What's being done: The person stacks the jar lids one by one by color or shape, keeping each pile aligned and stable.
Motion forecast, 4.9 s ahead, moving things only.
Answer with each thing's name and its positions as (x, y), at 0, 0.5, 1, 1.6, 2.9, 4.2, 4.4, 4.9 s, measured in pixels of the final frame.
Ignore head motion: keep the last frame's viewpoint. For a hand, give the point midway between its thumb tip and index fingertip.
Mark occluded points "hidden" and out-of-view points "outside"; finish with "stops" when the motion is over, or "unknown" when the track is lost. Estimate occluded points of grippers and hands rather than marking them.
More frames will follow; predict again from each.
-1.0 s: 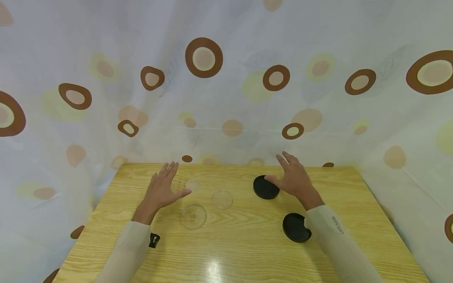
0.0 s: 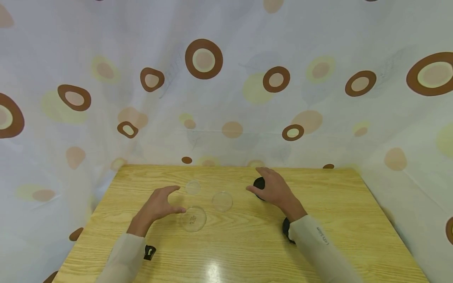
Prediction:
left hand: (190, 196) (189, 201) (190, 205) (191, 208) (192, 215) (193, 216) (194, 216) (199, 219)
right hand: (256, 177) (245, 185) (234, 193) (222, 201) (210, 214) (209, 218) (209, 216) (213, 219)

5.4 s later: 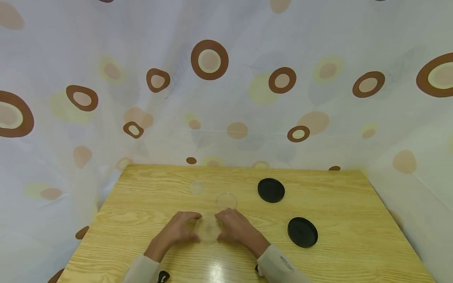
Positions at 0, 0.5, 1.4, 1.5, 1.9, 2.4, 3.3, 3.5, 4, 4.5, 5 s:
large clear plastic lid: (208, 228) (213, 233) (220, 238) stops
left hand: (207, 224) (211, 229) (217, 234) (218, 235) (218, 235) (216, 230) (219, 213) (221, 209) (221, 204) (222, 201) (225, 200)
right hand: (222, 224) (227, 229) (233, 235) (234, 235) (234, 236) (239, 232) (244, 213) (244, 210) (239, 203) stops

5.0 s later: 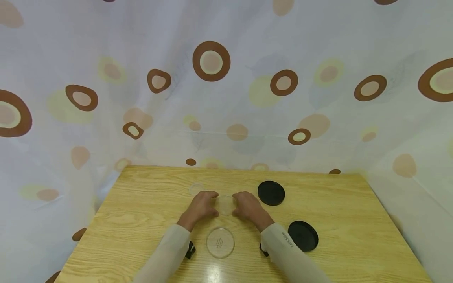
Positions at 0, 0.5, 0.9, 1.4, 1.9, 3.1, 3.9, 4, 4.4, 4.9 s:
medium clear plastic lid: (226, 205) (225, 205) (225, 205) (226, 206) (226, 208) (224, 221) (222, 228) (222, 229) (222, 233) (221, 238)
left hand: (224, 202) (225, 202) (226, 202) (226, 203) (226, 206) (224, 218) (221, 225) (221, 226) (221, 230) (220, 235)
right hand: (238, 205) (237, 206) (237, 205) (237, 204) (237, 207) (235, 218) (234, 225) (234, 226) (234, 230) (232, 233)

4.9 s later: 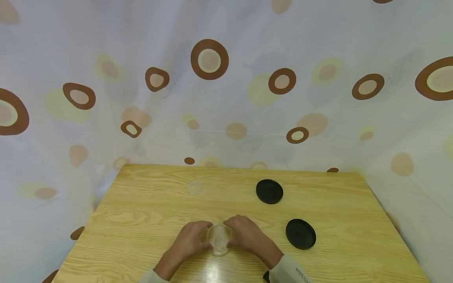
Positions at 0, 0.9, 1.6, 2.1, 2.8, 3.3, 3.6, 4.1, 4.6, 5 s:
left hand: (218, 233) (218, 237) (216, 237) (214, 231) (210, 222) (206, 214) (204, 209) (201, 199) (195, 193) (194, 189)
right hand: (231, 231) (230, 237) (233, 234) (230, 224) (225, 209) (222, 204) (221, 200) (218, 194) (216, 192) (212, 191)

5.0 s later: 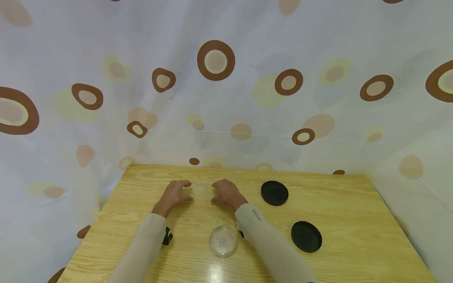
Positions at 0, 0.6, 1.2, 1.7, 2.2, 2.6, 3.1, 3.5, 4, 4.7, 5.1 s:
small clear plastic lid: (200, 189) (200, 189) (200, 189) (199, 189) (200, 188) (200, 188) (201, 189) (204, 191) (206, 194) (211, 201) (213, 206)
left hand: (199, 189) (201, 186) (203, 187) (203, 188) (205, 188) (205, 187) (206, 187) (208, 189) (210, 192) unknown
right hand: (217, 191) (214, 191) (212, 191) (210, 191) (211, 190) (210, 189) (211, 188) (213, 189) (215, 192) (220, 199) (222, 202)

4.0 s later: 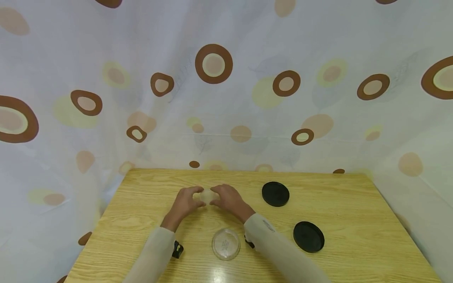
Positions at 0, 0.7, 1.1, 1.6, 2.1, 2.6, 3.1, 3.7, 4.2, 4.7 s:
small clear plastic lid: (207, 197) (212, 203) (214, 208) (218, 213) (220, 219) (222, 225) (225, 231) (225, 236) (225, 240) (226, 241)
right hand: (216, 194) (221, 201) (223, 204) (226, 209) (228, 215) (230, 220) (233, 225) (233, 231) (234, 238) (235, 238)

